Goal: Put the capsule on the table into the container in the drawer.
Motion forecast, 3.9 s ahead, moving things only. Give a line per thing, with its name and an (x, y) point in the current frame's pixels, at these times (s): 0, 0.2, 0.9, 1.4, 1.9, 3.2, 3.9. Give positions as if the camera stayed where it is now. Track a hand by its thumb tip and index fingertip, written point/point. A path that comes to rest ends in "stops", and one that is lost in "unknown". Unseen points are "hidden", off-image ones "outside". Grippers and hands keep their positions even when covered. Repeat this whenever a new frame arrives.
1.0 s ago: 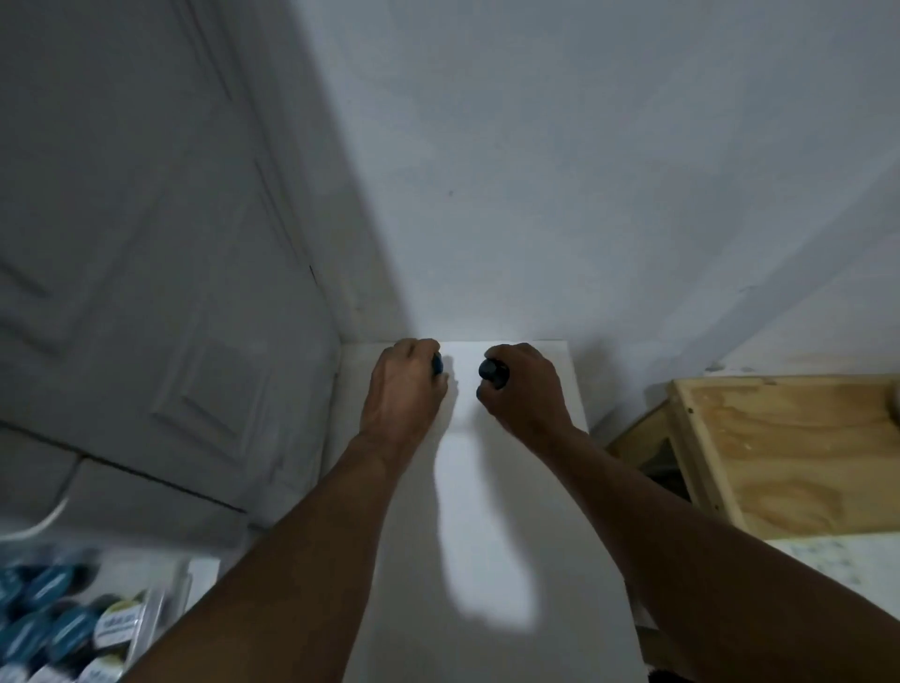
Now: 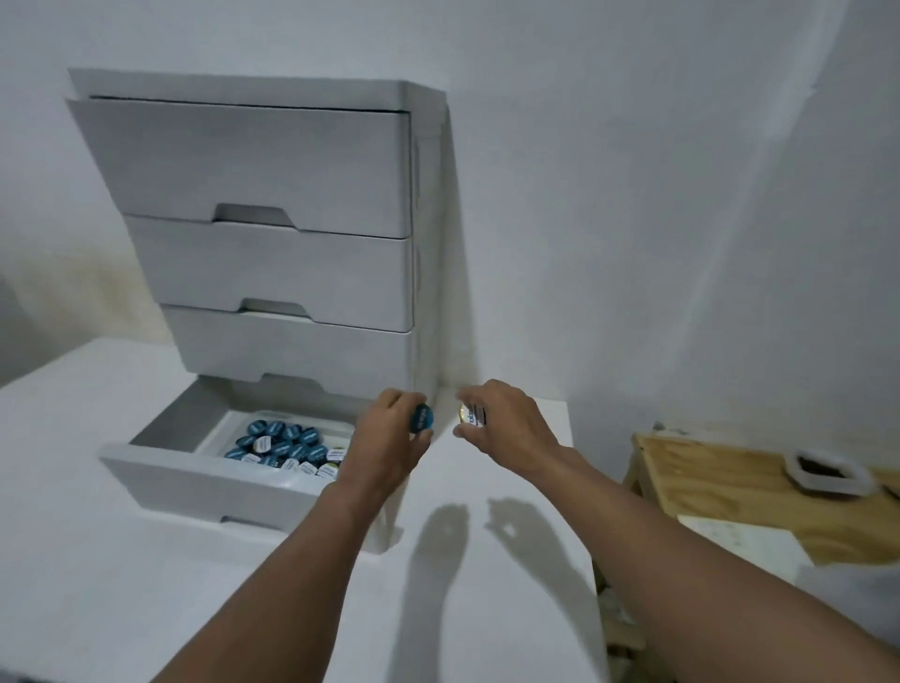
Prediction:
blue-lidded capsule: (420, 418) (350, 410) (219, 406) (279, 411) (307, 414) (316, 428) (312, 427)
white-lidded capsule: (471, 414) (408, 408) (292, 408) (327, 425) (334, 425) (336, 433) (329, 427)
left hand: (429, 432)/(423, 399) (363, 423)/(358, 385) (236, 423)/(236, 401) (289, 425)/(294, 400) (312, 428)/(320, 406) (307, 438)/(315, 432) (279, 429)/(291, 415)
right hand: (460, 425)/(469, 408) (398, 418)/(400, 400) (279, 418)/(285, 397) (318, 432)/(326, 413) (332, 432)/(336, 416) (336, 438)/(339, 437) (331, 427)/(334, 431)

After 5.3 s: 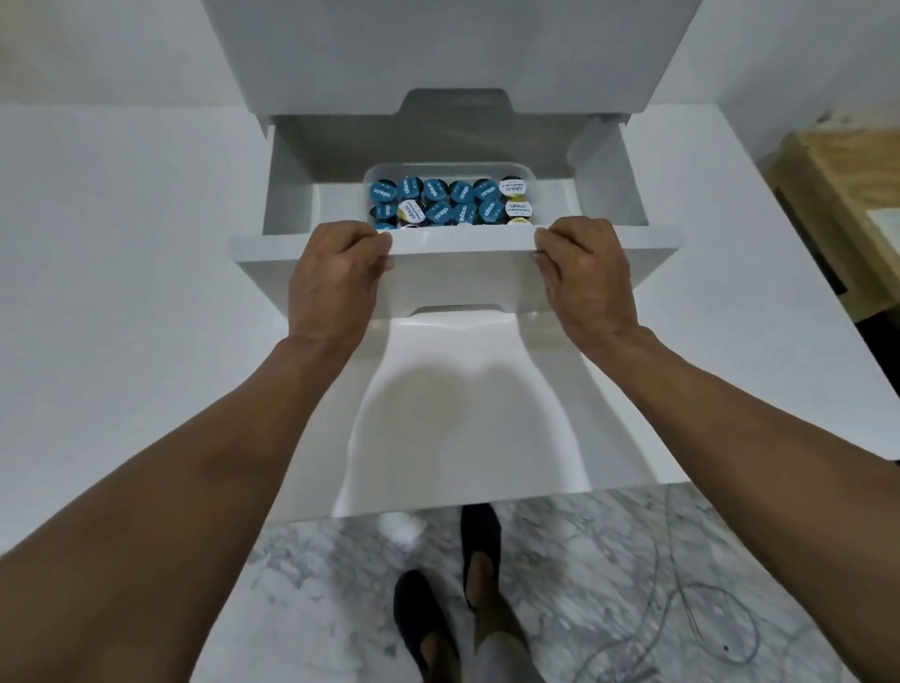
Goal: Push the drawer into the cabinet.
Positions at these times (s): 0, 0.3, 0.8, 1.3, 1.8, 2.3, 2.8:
light gray plastic drawer: (456, 242) (452, 216) (449, 187) (450, 178) (448, 168) stops
left hand: (384, 257)/(382, 241) (384, 220)/(380, 204) (379, 166)/(378, 146) (386, 145)/(351, 63) (392, 130)/(343, 49) (396, 123)/(341, 50) (377, 139)/(345, 49)
right hand: (549, 252)/(547, 247) (540, 223)/(540, 212) (531, 162)/(531, 153) (520, 160)/(559, 74) (517, 158)/(556, 79) (518, 153)/(558, 75) (519, 137)/(557, 43)

